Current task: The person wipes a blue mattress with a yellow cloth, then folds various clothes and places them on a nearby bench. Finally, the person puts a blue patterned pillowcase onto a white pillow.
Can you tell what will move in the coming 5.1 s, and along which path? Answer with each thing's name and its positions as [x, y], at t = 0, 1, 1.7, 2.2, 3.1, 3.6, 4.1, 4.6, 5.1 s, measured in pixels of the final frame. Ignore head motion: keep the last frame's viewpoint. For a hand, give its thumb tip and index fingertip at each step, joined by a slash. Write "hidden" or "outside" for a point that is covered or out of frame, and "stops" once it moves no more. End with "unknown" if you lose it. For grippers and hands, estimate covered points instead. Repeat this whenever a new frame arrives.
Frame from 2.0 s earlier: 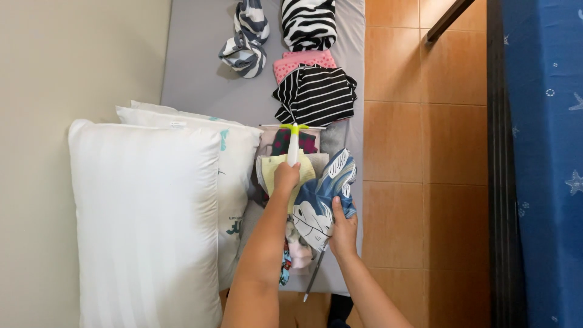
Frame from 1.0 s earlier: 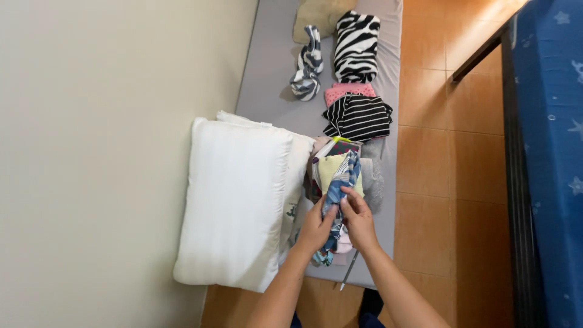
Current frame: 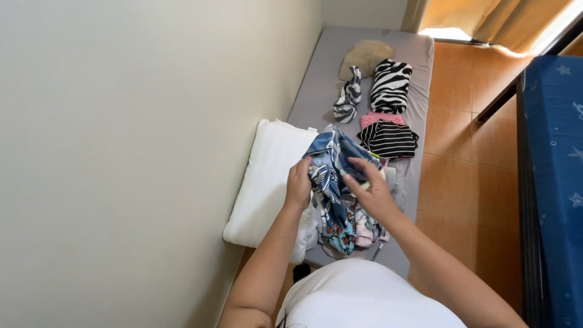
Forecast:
blue leaf-patterned pillowcase: [333, 173] [349, 172] [361, 187] [357, 202] [288, 278] [299, 236] [309, 207] [296, 186] [293, 193]
left hand: [307, 159]/[318, 161] [287, 160]/[297, 165] [360, 190]/[356, 183] [330, 185]/[335, 188] [296, 235]/[299, 229] [274, 234]/[280, 226] [294, 205]/[300, 205] [284, 170]/[284, 173] [285, 176]/[287, 179]
right hand: [347, 178]/[354, 157] [398, 161]/[403, 158] [386, 171]/[391, 166] [386, 196]/[389, 191] [300, 251]/[301, 227] [324, 200]/[321, 198] [339, 180]/[336, 176] [339, 174]/[338, 173] [332, 182]/[327, 175]

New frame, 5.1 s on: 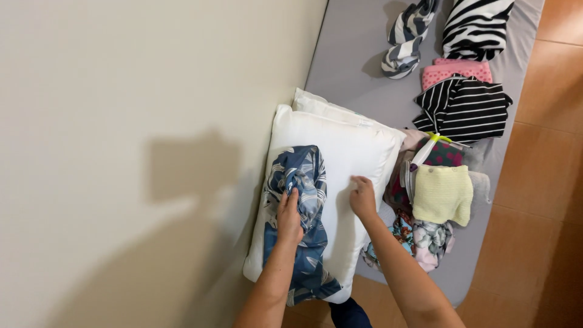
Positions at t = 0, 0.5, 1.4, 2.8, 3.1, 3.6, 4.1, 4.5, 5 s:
blue leaf-patterned pillowcase: [301, 214] [299, 215] [266, 223] [268, 233] [249, 215] [281, 225] [274, 231] [274, 250] [213, 233]
plain white pillow: [330, 196] [330, 195] [315, 212] [323, 253] [313, 274] [336, 276] [365, 272] [364, 265] outside
left hand: [293, 191]/[295, 186] [286, 194]/[290, 187] [257, 212]/[261, 202] [273, 189]/[262, 170] [306, 204]/[263, 168] [298, 202]/[301, 184] [247, 193]/[255, 186] [242, 215]/[250, 207] [120, 185]/[132, 156]
right hand: [357, 190]/[352, 178] [363, 167]/[385, 177] [349, 174]/[346, 186] [354, 266]/[359, 250] [357, 289]/[375, 253] [334, 235]/[371, 210] [366, 238]/[414, 212] [365, 217]/[399, 206] [416, 252]/[429, 261]

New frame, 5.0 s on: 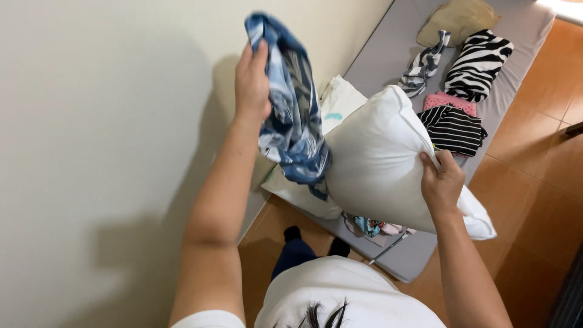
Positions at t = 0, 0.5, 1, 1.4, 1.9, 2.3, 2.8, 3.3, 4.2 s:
blue leaf-patterned pillowcase: [291, 105] [318, 66] [333, 115] [328, 127] [332, 131] [334, 128] [326, 132] [322, 134] [324, 145]
plain white pillow: [390, 166] [377, 181] [351, 193] [355, 197] [342, 191] [345, 184] [329, 180] stops
left hand: [261, 45]/[269, 35] [318, 23]/[325, 10] [346, 136]/[361, 120] [362, 161]/[372, 135] [344, 154]/[342, 139] [339, 143]/[343, 132] [366, 160]/[369, 150] [353, 177]/[361, 163] [335, 120]/[340, 119]
right hand: [423, 154]/[432, 162] [391, 157]/[401, 164] [347, 150]/[353, 147] [343, 161]/[349, 143] [349, 159]/[366, 145] [383, 196]/[407, 183] [351, 181]/[361, 168] [360, 172]/[362, 158] [364, 167]/[357, 172]

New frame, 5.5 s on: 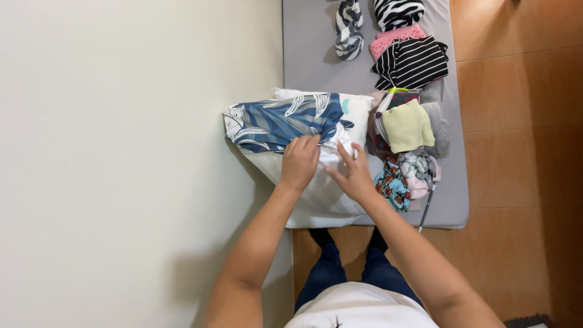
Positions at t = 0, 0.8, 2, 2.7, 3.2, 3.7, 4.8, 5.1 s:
blue leaf-patterned pillowcase: [284, 123] [286, 127] [293, 127] [314, 117] [316, 110] [306, 112] [349, 105] [346, 104]
plain white pillow: [305, 173] [298, 173] [306, 174] [315, 162] [310, 159] [309, 150] [353, 141] [359, 147]
left hand: [318, 148]/[319, 136] [335, 156]/[336, 136] [321, 172]/[328, 156] [302, 190]/[306, 187] [295, 124]/[292, 113] [300, 134]/[299, 121] [320, 136]/[326, 127] [326, 141]/[331, 131]
right hand: [329, 169]/[338, 142] [335, 164]/[346, 140] [338, 150]/[336, 152] [373, 132]/[370, 131] [361, 132]/[358, 129] [366, 113]/[360, 112] [312, 150]/[334, 136] [334, 146]/[335, 145]

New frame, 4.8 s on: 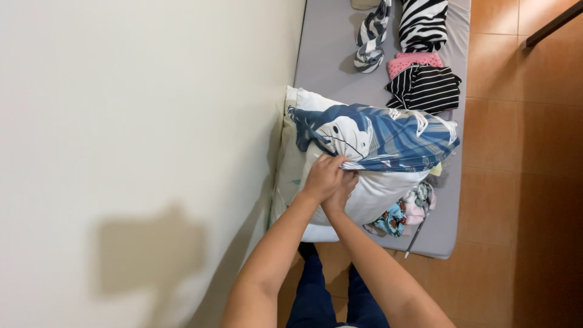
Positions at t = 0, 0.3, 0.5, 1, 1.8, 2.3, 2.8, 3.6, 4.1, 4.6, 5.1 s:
blue leaf-patterned pillowcase: [373, 138] [374, 140] [381, 135] [367, 106] [304, 141] [293, 144] [287, 144] [255, 178] [259, 175] [258, 171] [253, 170]
plain white pillow: [372, 178] [374, 180] [381, 179] [371, 167] [346, 179] [345, 183] [348, 176] [351, 214] [357, 206] [351, 197] [338, 207]
left hand: [340, 169]/[347, 161] [344, 175]/[352, 166] [349, 171]/[357, 161] [344, 166]/[354, 152] [319, 182]/[317, 173] [313, 170]/[311, 159] [311, 172]/[310, 161] [288, 159]/[286, 151] [286, 160]/[286, 151] [280, 180]/[281, 167] [291, 178]/[283, 176]
right hand: [322, 174]/[348, 164] [342, 169]/[343, 166] [341, 172]/[346, 173] [373, 164]/[366, 170] [339, 176]/[350, 185] [308, 224]/[330, 194] [348, 191]/[341, 175] [311, 209]/[294, 192] [300, 187]/[298, 165] [292, 179]/[292, 151] [304, 203]/[318, 165]

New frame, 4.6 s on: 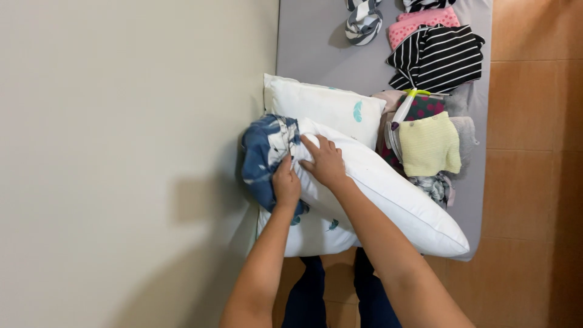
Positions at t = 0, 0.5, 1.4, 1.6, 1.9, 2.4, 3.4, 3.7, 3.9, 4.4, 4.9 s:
blue leaf-patterned pillowcase: [268, 157] [262, 155] [264, 160] [280, 165] [277, 155] [284, 171] [270, 164] [275, 163] [298, 166] [270, 169] [291, 163]
plain white pillow: [363, 185] [348, 195] [357, 198] [360, 203] [363, 203] [377, 207] [358, 200] [365, 205] [368, 211] [348, 216] [340, 224]
left hand: [290, 166]/[291, 153] [301, 164]/[292, 162] [310, 157]/[310, 156] [327, 183]/[329, 177] [300, 180]/[300, 172] [327, 190]/[330, 183] [327, 164]/[310, 154] [321, 158]/[322, 160] [349, 179]/[347, 182] [303, 207]/[297, 194] [311, 196]/[309, 186]
right hand: [302, 165]/[303, 137] [314, 190]/[329, 151] [318, 179]/[311, 167] [320, 175]/[321, 169] [327, 160]/[327, 156] [337, 167]/[335, 160] [350, 197]/[352, 186] [352, 198]/[350, 190] [347, 190]/[347, 188] [335, 206]/[331, 202] [359, 204]/[358, 205]

